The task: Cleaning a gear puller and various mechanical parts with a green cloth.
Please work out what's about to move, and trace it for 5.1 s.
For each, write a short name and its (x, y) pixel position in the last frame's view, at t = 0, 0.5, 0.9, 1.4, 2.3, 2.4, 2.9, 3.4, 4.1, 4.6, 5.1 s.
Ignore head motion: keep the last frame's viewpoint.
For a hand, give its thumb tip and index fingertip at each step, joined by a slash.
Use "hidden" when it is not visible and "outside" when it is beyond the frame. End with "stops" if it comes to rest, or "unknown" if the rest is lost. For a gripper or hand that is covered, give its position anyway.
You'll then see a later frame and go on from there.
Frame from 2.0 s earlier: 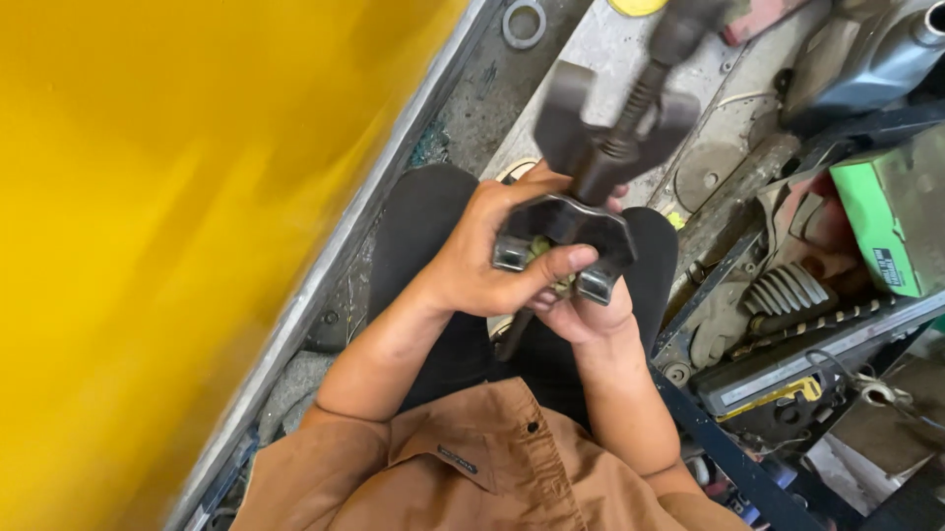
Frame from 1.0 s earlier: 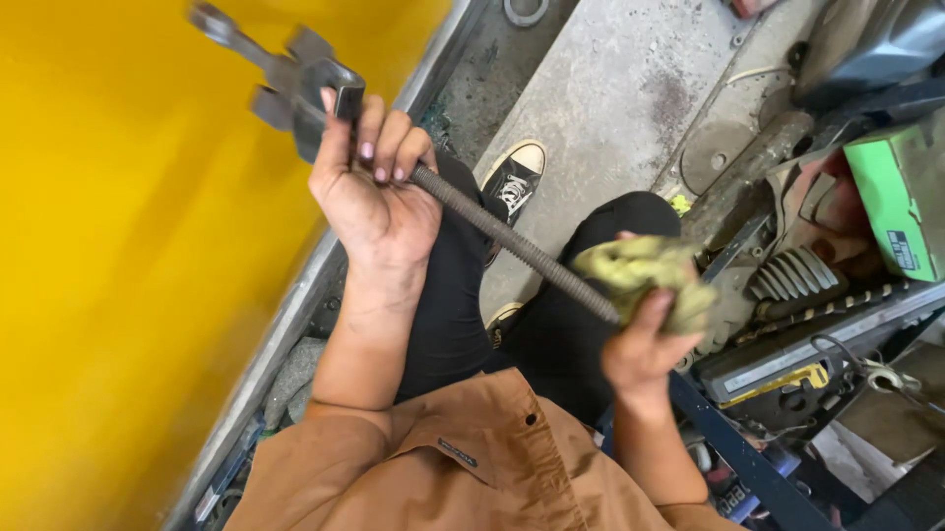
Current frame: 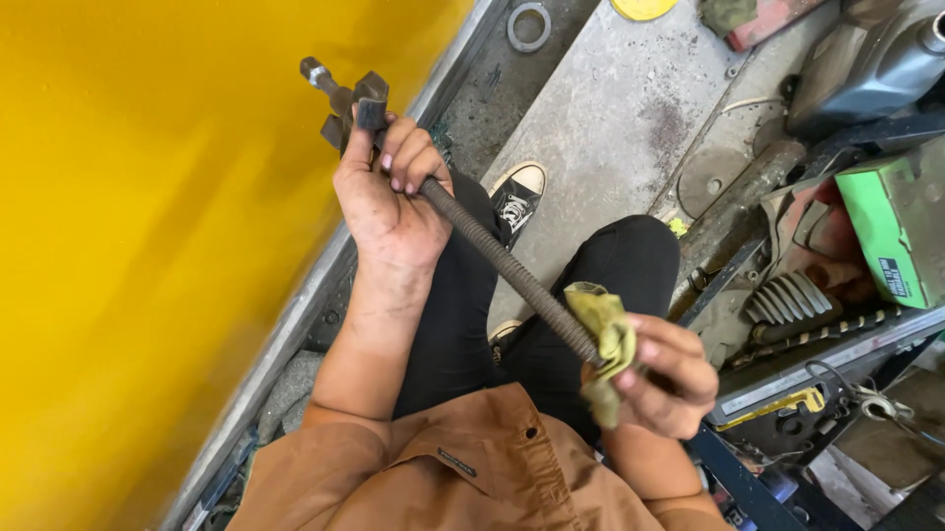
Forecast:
gear puller with long threaded rod: (428, 187) (421, 192) (490, 218) (557, 269) (600, 306) (589, 290) (597, 260) (597, 259) (610, 262) (599, 280) (589, 229)
green cloth: (602, 342) (579, 298) (764, 271) (659, 390) (829, 450) (775, 418) (784, 360) (813, 338) (892, 237) (823, 308) (711, 139)
left hand: (354, 108)/(380, 127) (359, 110)/(384, 135) (540, 239)/(528, 214) (584, 301)/(572, 249) (586, 328)/(606, 283) (585, 322)/(598, 277) (600, 285)/(602, 254) (609, 287)/(611, 245) (616, 295)/(616, 249) (587, 356)/(596, 318) (609, 293)/(614, 240)
right hand: (593, 378)/(625, 367) (582, 321)/(599, 310) (825, 290)/(829, 246) (604, 369)/(654, 332) (738, 478)/(737, 432) (686, 413)/(707, 346) (704, 323)/(731, 248) (730, 296)/(772, 216) (880, 234)/(872, 130) (891, 363)/(771, 145) (717, 151)/(739, 96)

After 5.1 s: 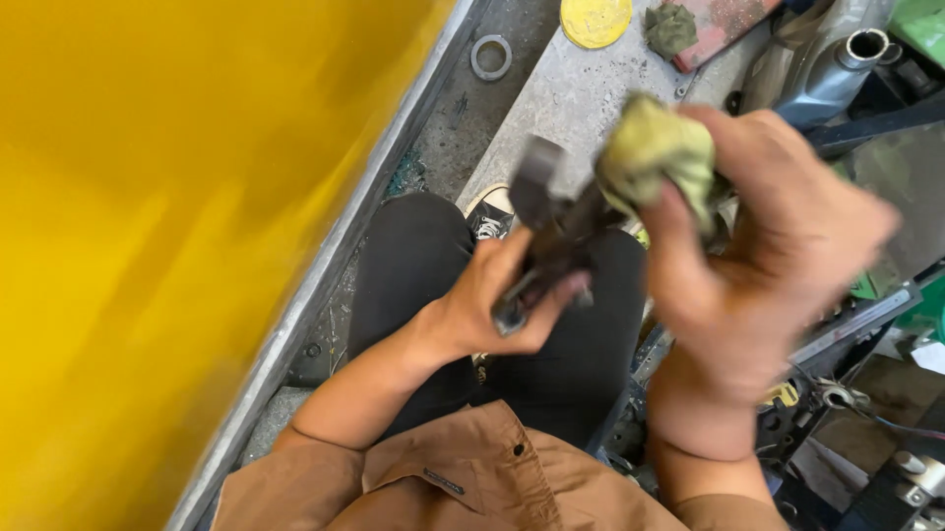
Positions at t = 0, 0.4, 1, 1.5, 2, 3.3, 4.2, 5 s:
gear puller with long threaded rod: (558, 243) (527, 206) (523, 209) (515, 194) (504, 178) (552, 163) (560, 160) (551, 189)
green cloth: (657, 155) (684, 155) (572, 182) (570, 206) (520, 217) (529, 211) (527, 217) (556, 247)
left hand: (583, 304)/(583, 253) (564, 267)/(550, 240) (559, 266)/(547, 267) (528, 289)/(540, 203) (427, 236)/(521, 203) (506, 267)/(533, 195) (500, 283)/(546, 187) (513, 292)/(545, 208)
right hand: (664, 166)/(678, 115) (676, 181)/(669, 124) (578, 208)/(582, 171) (575, 226)/(594, 194) (527, 241)/(541, 205) (532, 232)/(541, 189) (546, 235)/(558, 190) (573, 261)/(587, 220)

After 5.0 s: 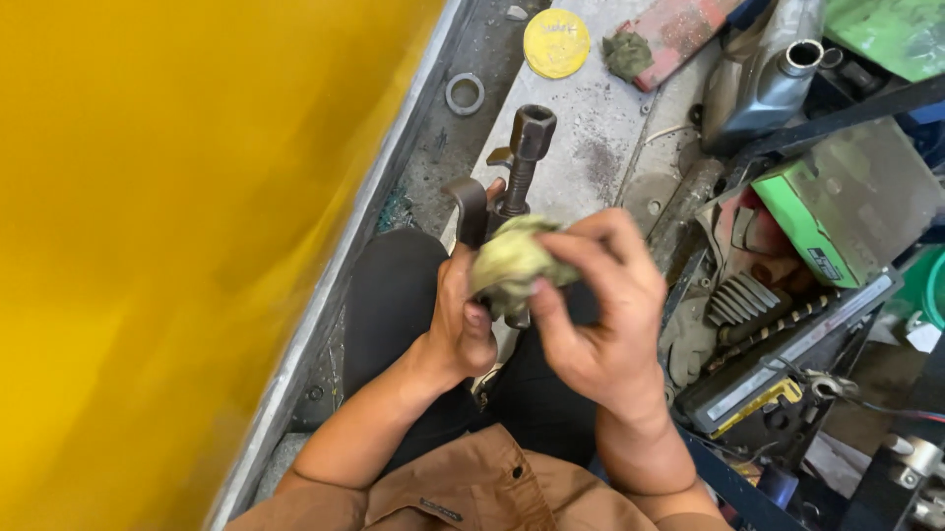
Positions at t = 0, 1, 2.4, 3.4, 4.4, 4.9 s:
gear puller with long threaded rod: (509, 209) (549, 230) outside outside hidden hidden
green cloth: (517, 263) (586, 241) outside outside hidden hidden
silver sliding T-handle socket bar: hidden hidden hidden outside outside (936, 437)
left hand: (479, 308)/(509, 227) (522, 324)/(540, 212) (914, 261)/(890, 267) outside unknown
right hand: (535, 273)/(540, 235) (598, 249)/(620, 219) outside outside unknown

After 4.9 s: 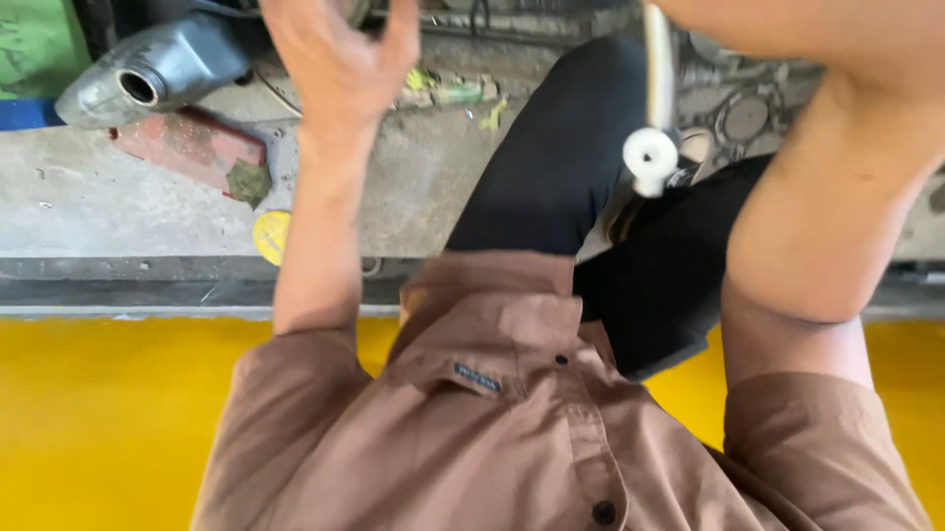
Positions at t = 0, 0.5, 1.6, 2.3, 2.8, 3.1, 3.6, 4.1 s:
green cloth: hidden (819, 15) outside outside (530, 42) (466, 172) (506, 84) (527, 92)
silver sliding T-handle socket bar: (589, 22) (751, 101) (599, 69) (592, 51) (525, 139) (496, 98) (450, 33) (541, 160)

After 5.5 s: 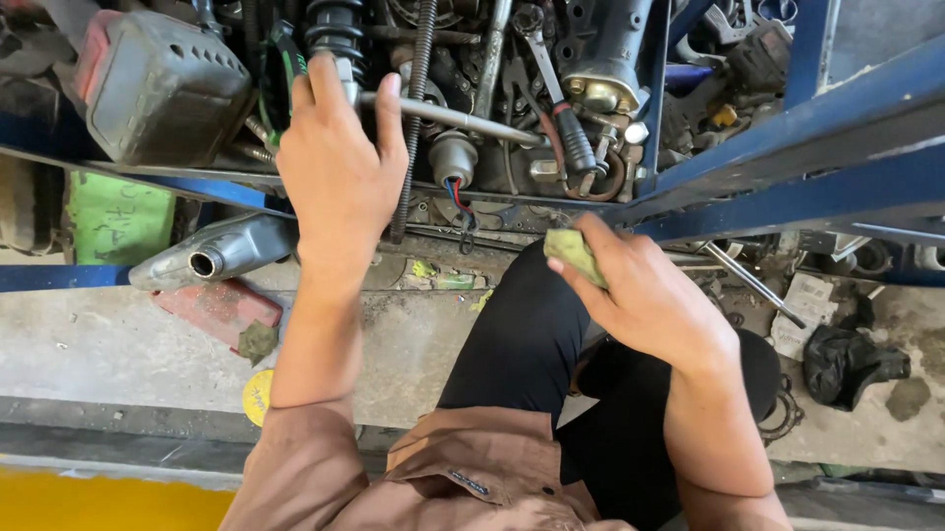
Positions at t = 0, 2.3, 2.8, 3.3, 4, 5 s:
green cloth: (573, 254) (555, 170) (554, 189) (589, 180) (551, 308) (547, 229)
silver sliding T-handle socket bar: (436, 114) hidden (530, 37) stops
ratchet wrench with black and red grip: (555, 93) (555, 93) (548, 85) (607, 44) (521, 170) (574, 205)
right hand: (557, 271)/(583, 246) (556, 189)/(573, 119) (539, 184)/(534, 123) (590, 155)/(593, 143) (523, 324)/(504, 281) (517, 228)/(519, 238)

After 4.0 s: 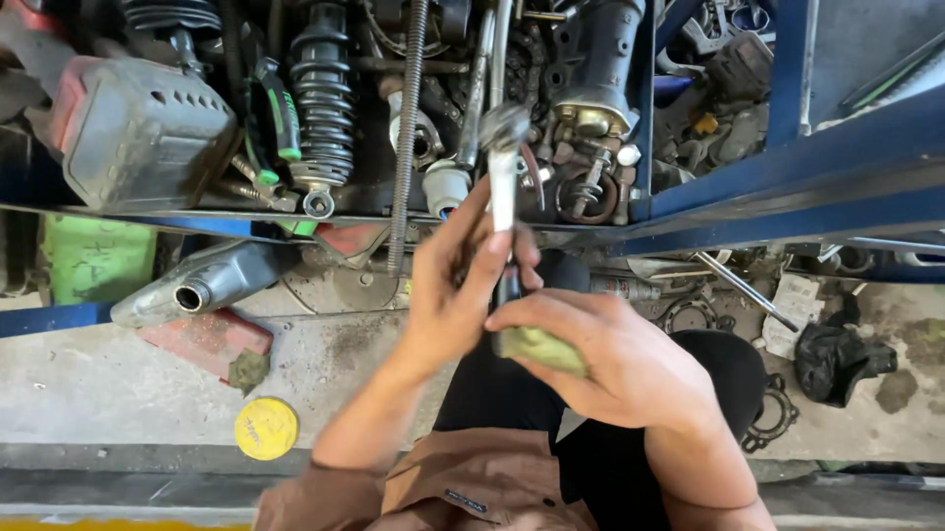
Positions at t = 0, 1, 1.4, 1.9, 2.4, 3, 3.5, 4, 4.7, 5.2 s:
green cloth: (540, 348) (533, 267) (557, 275) (552, 273) (588, 267) (561, 244) (545, 234) (580, 245) (572, 255) (562, 270)
ratchet wrench with black and red grip: (503, 221) (559, 247) (575, 270) (570, 268) (493, 164) (552, 89) (550, 98) (539, 101) stops
short bolt with washer and nut: (594, 177) (594, 177) (594, 177) (594, 177) (594, 177) (594, 177) (587, 181) (589, 184) (542, 253) (515, 239)
left hand: (507, 239)/(503, 170) (528, 321)/(537, 298) (506, 300)/(512, 361) (501, 328)/(534, 337) (496, 225)/(485, 203) (552, 159)/(535, 99) (534, 185)/(543, 109) (550, 167)/(539, 137) (536, 227)/(544, 257) (523, 231)/(503, 213)
right hand: (514, 365)/(492, 322) (503, 269)/(505, 275) (540, 294)/(532, 287) (549, 288)/(520, 273) (564, 265)/(558, 227) (558, 255)/(556, 221) (551, 250)/(563, 199) (580, 247)/(587, 199) (573, 261)/(608, 185) (576, 226)/(539, 271)

